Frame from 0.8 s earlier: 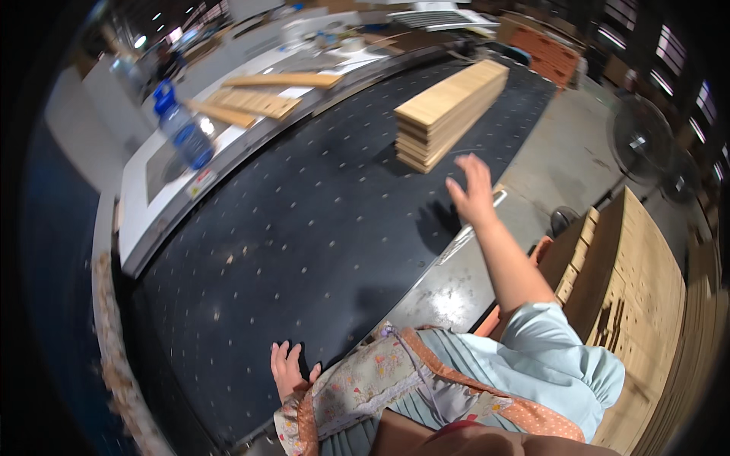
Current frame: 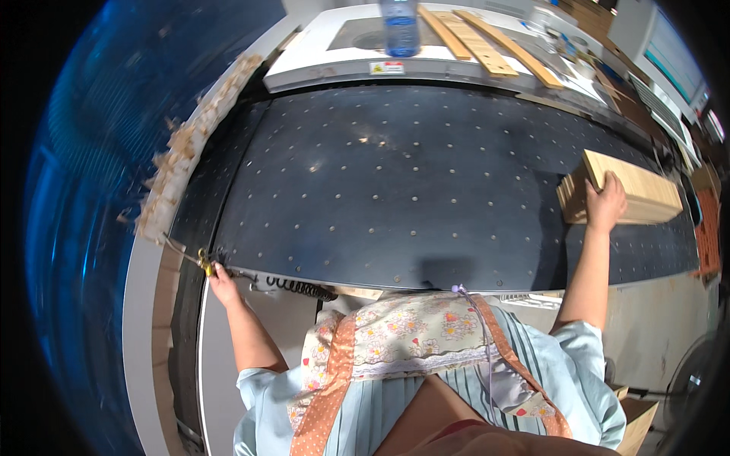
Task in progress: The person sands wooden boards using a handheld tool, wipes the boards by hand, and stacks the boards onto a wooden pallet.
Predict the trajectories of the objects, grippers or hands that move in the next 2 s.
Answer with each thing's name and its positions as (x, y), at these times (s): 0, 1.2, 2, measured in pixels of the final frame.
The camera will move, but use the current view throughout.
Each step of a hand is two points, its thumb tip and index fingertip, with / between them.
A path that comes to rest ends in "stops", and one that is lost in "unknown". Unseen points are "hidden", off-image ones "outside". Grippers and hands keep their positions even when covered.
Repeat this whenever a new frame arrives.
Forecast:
yellow air blow gun with metal nozzle and coiled hose: (205, 264) (240, 259) (441, 251)
left hand: (217, 263)/(213, 261) (245, 271)/(235, 272) (425, 259)/(413, 248)

